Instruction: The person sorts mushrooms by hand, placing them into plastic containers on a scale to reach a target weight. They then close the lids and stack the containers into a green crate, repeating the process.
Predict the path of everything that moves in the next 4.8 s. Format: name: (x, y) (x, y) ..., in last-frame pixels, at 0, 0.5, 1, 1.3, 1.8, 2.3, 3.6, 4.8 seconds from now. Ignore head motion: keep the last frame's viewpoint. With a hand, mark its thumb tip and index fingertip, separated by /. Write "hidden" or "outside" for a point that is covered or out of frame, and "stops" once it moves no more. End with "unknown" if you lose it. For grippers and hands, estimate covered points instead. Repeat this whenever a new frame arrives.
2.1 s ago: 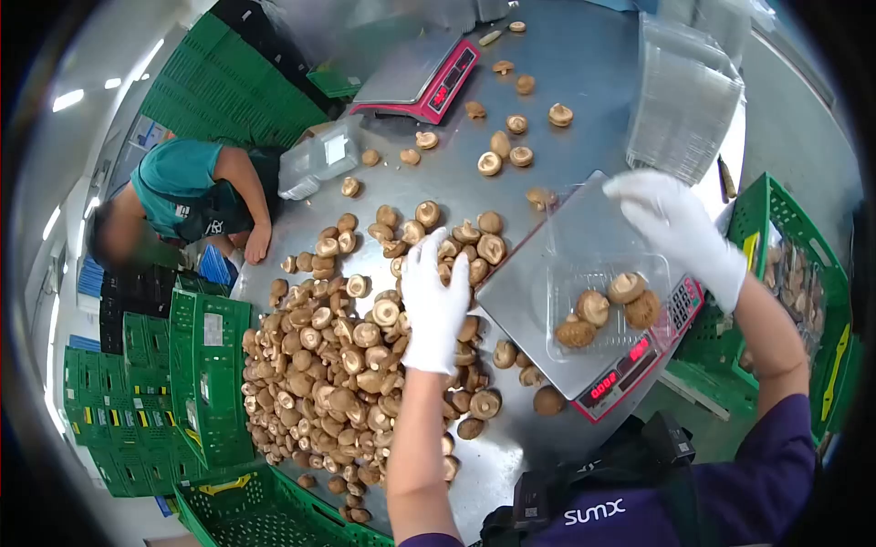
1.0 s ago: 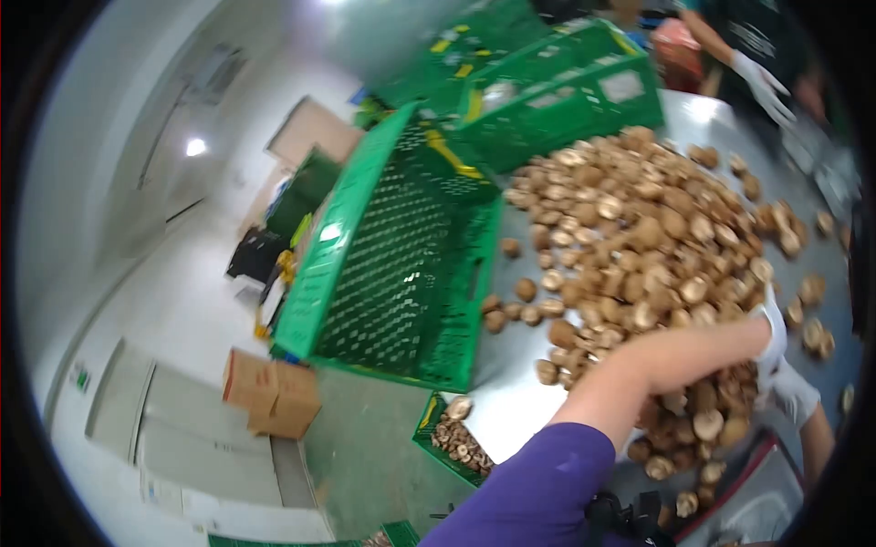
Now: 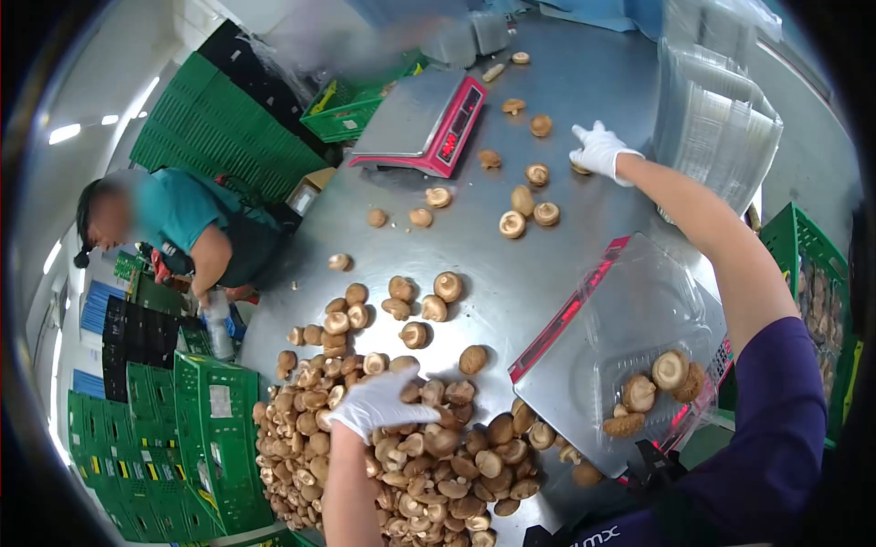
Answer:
brown shiitake mushroom: (376, 217) (376, 217) (376, 217) (377, 213) (376, 303) (376, 303) hidden hidden
pale shiitake mushroom: (438, 197) (437, 197) (441, 258) (441, 258) hidden hidden hidden hidden
left hand: (437, 418)/(416, 368) (441, 203)/(416, 175) (377, 249)/(380, 250) (386, 212)/(369, 196) (428, 327)/(427, 313) (369, 426)/(374, 408) (358, 410)/(348, 378) (351, 517)/(323, 510)
right hand: (575, 155)/(577, 128) (508, 189)/(511, 177) (478, 178)/(468, 156) (485, 168)/(475, 153) (427, 310)/(428, 298) (375, 425)/(358, 393) (361, 381)/(356, 367) (405, 520)/(397, 517)

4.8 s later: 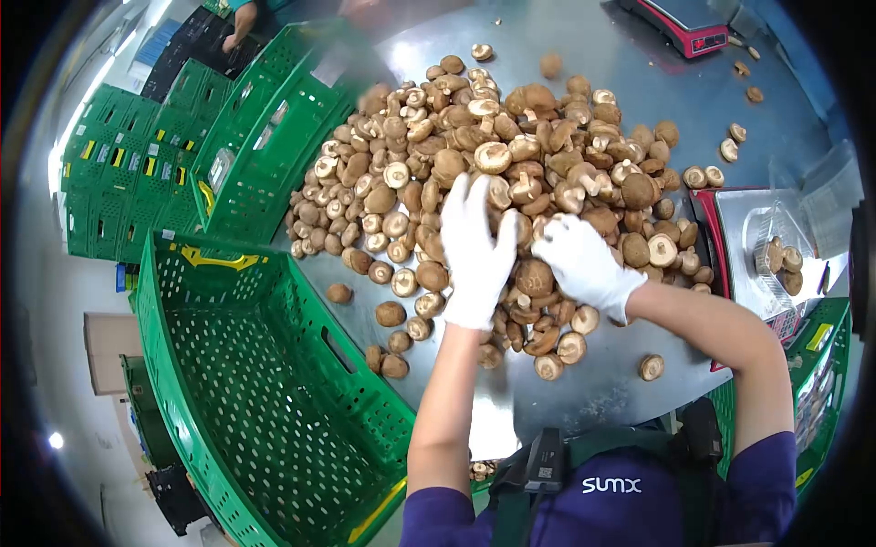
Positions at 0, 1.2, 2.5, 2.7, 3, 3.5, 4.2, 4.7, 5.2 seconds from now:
handful of shiitake mushrooms: hidden hidden (342, 168) (342, 170) (337, 187) (403, 177) (411, 180) (411, 209) (415, 219)
left hand: (505, 214)/(484, 181) (438, 228)/(439, 227) (347, 173)/(333, 159) (332, 183)/(330, 164) (332, 205)/(348, 187) (314, 205)/(298, 200) (320, 240)/(317, 228) (324, 233)/(323, 226) (385, 202)/(377, 182)
right hand: (552, 261)/(543, 252) (468, 160)/(477, 160) (475, 228)/(460, 211) (422, 182)/(403, 166) (355, 194)/(333, 159) (398, 195)/(397, 173) (417, 179)/(400, 173) (383, 206)/(376, 202) (384, 172)/(377, 200)

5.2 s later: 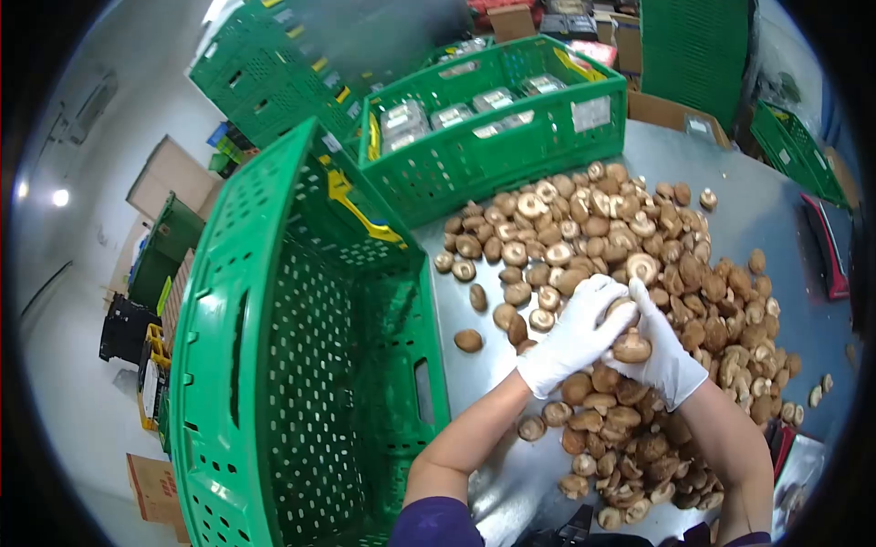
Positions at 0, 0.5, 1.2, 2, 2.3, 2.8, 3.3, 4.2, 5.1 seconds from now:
handful of shiitake mushrooms: (631, 345) (649, 335) (651, 353) (696, 380) (697, 381) (705, 385) (755, 431) hidden hidden
left hand: (631, 317)/(629, 288) (587, 249)/(578, 227) (636, 303)/(637, 282) (515, 257)/(502, 234) (499, 253)/(491, 253) (493, 219)/(470, 208) (540, 193)/(551, 185) unknown
right hand: (637, 281)/(601, 296) (672, 281)/(634, 296) (658, 300)/(628, 299) (717, 333)/(687, 329) (721, 336)/(692, 333) (728, 341)/(703, 331) (784, 402)/(764, 378) unknown

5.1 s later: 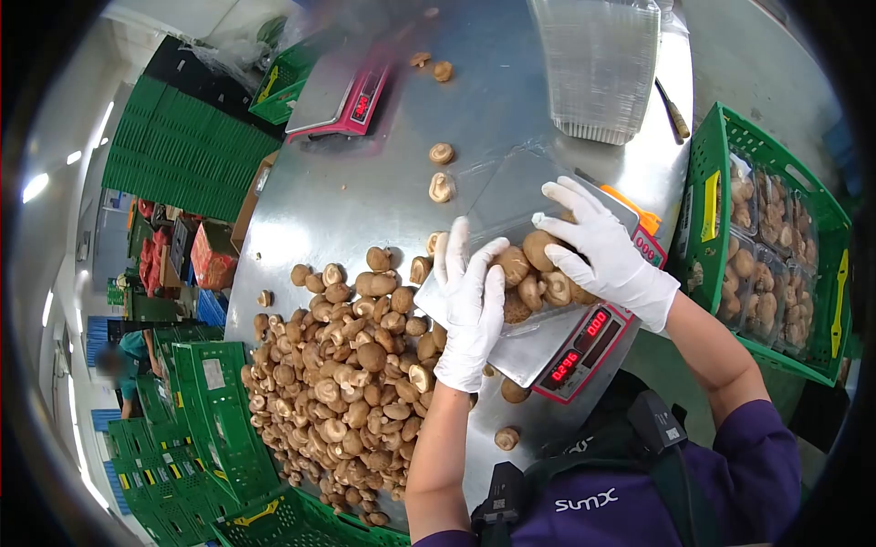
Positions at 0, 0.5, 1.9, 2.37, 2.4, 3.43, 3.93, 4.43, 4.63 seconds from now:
clear plastic clamshell container with mushrooms: (537, 267) (535, 265) (549, 256) (752, 229) (766, 233) hidden hidden hidden hidden
left hand: (494, 272)/(491, 236) (439, 288)/(395, 252) (492, 326)/(482, 300) (716, 336)/(711, 309) (730, 343)/(730, 312) (626, 375)/(627, 352) (494, 445)/(488, 428) unknown
right hand: (555, 248)/(543, 211) (646, 168)/(624, 141) (610, 290)/(610, 285) (791, 250)/(774, 214) (797, 249)/(780, 214) (693, 44)/(686, 33) (612, 1)/(609, 1) unknown

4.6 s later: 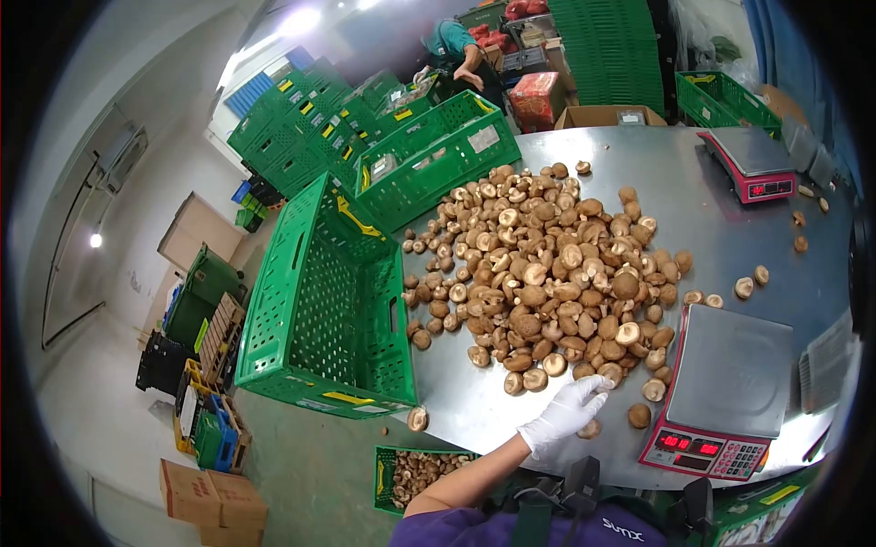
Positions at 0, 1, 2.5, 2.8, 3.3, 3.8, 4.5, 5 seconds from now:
large brown shiitake mushroom: hidden hidden (539, 279) (535, 281) (527, 300) (540, 334) (559, 359) (565, 369)
left hand: (603, 396)/(610, 383) (417, 240)/(409, 232) (485, 182)/(479, 186) (484, 202)/(487, 205) (478, 236)/(480, 233) (478, 257)/(477, 255) (478, 256)/(475, 253) (474, 262)/(471, 254)

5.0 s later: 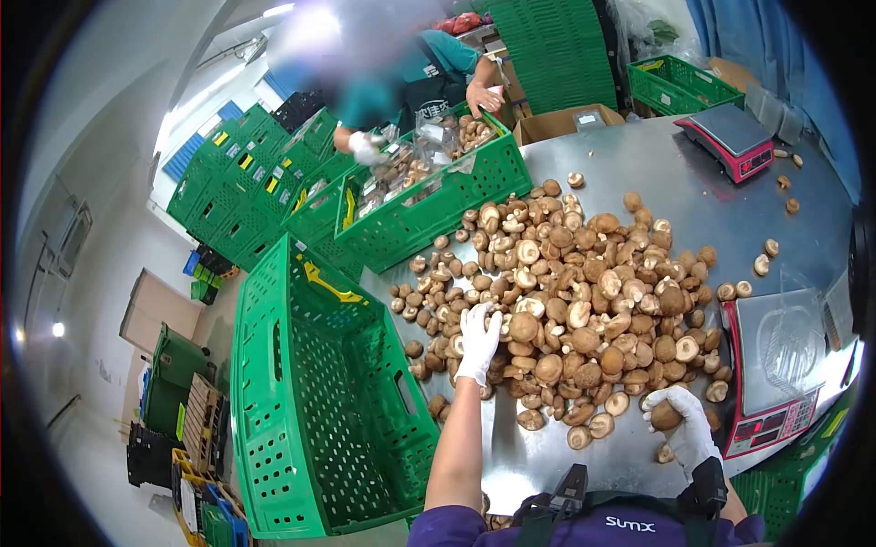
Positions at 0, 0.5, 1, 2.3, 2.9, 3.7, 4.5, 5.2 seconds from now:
clear mushroom container with white label: (465, 134) (465, 134) (465, 134) (597, 170) (681, 211) (678, 338) (649, 368) (607, 414)
large brown shiitake mushroom: (665, 414) (652, 411) (651, 409) (663, 390) (681, 387) (700, 426) hidden hidden
left hand: (499, 316)/(491, 305) (493, 313)/(489, 308) (492, 313)/(481, 299) (557, 200)/(556, 205) (580, 281)/(588, 282) (611, 351)/(621, 347) (600, 371)/(616, 369) (369, 289)/(378, 281)
right hand: (675, 392)/(658, 400) (661, 387)/(643, 396) (655, 389)/(643, 389) (670, 369)/(655, 373) (687, 370)/(672, 365) (707, 395)/(698, 387) (695, 399)/(676, 394) (694, 377)/(660, 366)

